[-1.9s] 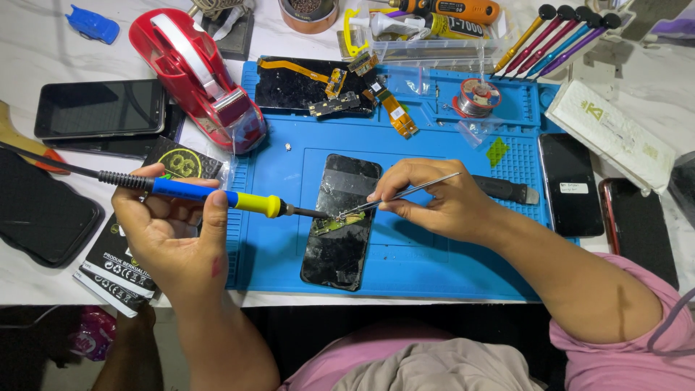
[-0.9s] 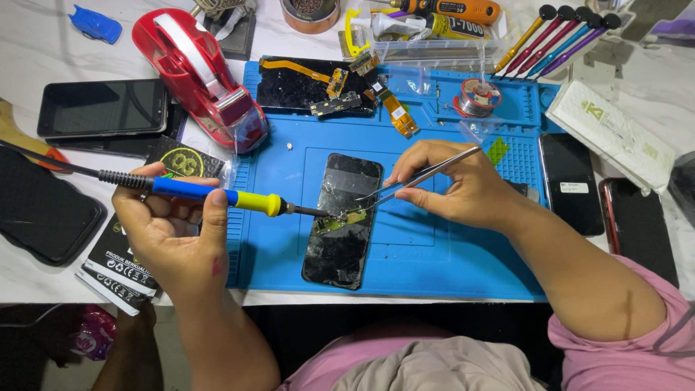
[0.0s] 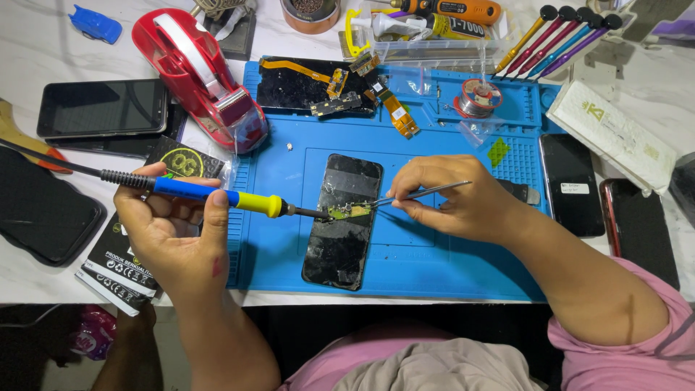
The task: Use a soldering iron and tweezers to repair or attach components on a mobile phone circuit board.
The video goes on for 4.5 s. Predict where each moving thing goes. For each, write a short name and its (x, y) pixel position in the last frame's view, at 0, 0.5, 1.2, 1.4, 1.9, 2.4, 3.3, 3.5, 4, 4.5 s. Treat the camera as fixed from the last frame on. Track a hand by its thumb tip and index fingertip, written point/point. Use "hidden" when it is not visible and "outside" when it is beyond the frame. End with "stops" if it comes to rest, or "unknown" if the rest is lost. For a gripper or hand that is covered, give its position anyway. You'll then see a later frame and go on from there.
metal tweezers: (415, 194) (413, 203) (410, 209) (409, 209) (409, 209) (409, 209) (416, 207) (418, 206) (425, 194) (431, 184)
right hand: (395, 205)/(399, 203) (394, 213)/(396, 209) (391, 217)/(395, 216) (391, 217)/(395, 216) (391, 217)/(395, 216) (391, 216)/(395, 215) (398, 213)/(398, 210) (398, 214)/(398, 211) (403, 210)/(396, 200) (405, 196)/(413, 191)

